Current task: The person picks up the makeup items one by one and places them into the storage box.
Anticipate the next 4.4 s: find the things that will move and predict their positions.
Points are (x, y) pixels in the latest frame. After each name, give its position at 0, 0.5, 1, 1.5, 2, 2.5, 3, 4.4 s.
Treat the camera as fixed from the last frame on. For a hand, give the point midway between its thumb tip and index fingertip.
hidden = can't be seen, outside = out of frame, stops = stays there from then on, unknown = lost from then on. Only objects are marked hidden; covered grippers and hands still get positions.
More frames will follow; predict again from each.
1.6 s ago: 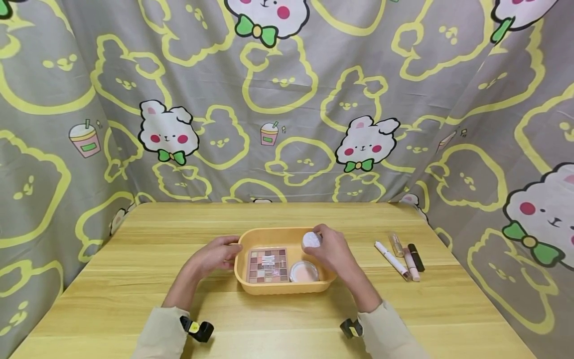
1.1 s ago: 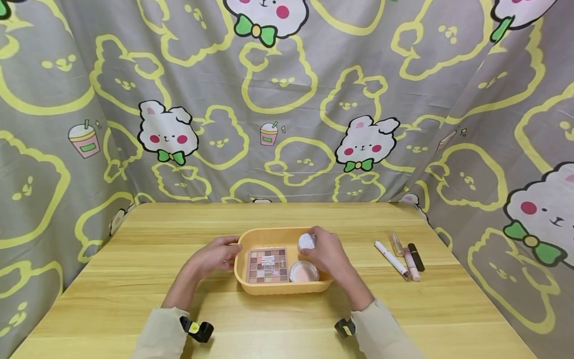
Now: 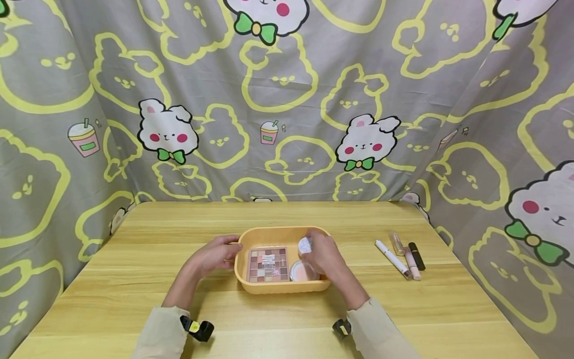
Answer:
right hand: (304, 248) (303, 250) (305, 252) (304, 251) (298, 252) (296, 256) (297, 253) (333, 226)

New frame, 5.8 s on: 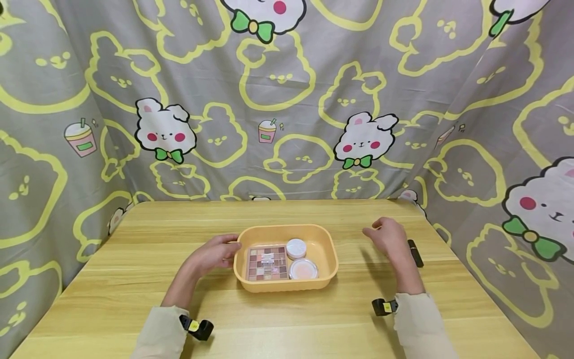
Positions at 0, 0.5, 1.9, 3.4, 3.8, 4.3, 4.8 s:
white makeup pen with brown end: hidden hidden (385, 254) (384, 252) (383, 250) (379, 249) (372, 245)
right hand: (371, 229) (379, 234) (387, 247) (388, 247) (386, 248) (381, 249) (373, 244)

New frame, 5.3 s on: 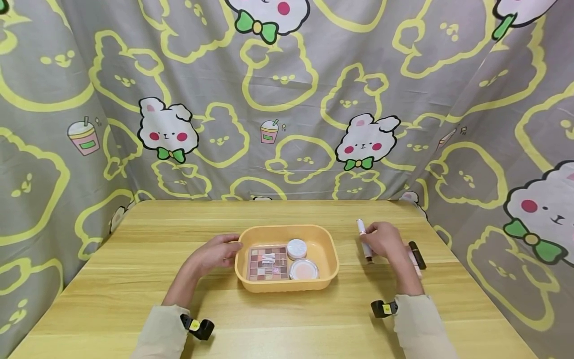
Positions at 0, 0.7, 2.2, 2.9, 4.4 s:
white makeup pen with brown end: (365, 240) (354, 236) (337, 234) (326, 239) (315, 247)
right hand: (366, 238) (352, 231) (335, 229) (323, 235) (313, 249)

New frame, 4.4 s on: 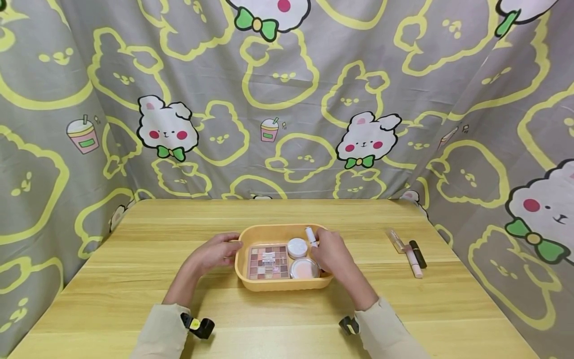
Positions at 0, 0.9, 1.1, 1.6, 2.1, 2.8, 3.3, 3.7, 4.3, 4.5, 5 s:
right hand: (313, 248) (311, 249) (312, 249) (314, 253) (315, 254) (317, 258) (315, 258) (311, 248) (315, 233) (320, 229) (333, 224)

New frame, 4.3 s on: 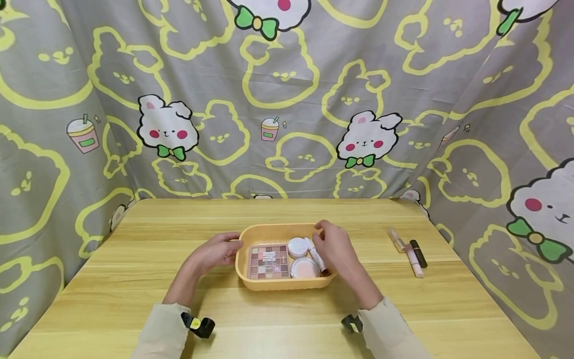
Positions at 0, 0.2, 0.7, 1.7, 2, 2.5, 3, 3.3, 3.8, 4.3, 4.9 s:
right hand: (316, 232) (321, 228) (334, 223) (353, 220) (359, 220) (374, 219) (387, 218) (397, 219) (406, 224) (404, 230) (398, 231)

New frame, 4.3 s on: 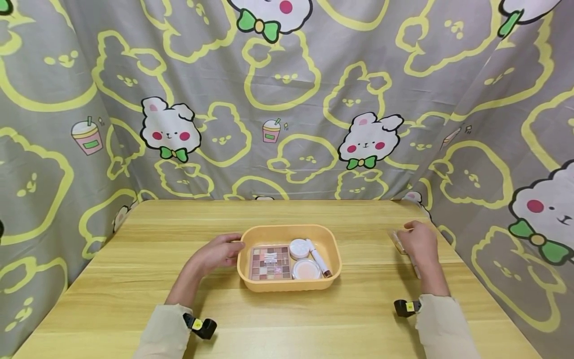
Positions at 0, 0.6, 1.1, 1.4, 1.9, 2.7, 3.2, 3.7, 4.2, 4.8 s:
right hand: (406, 231) (400, 232) (398, 237) (398, 238) (396, 243) (400, 242) (399, 242) (397, 242) (397, 244) (394, 236)

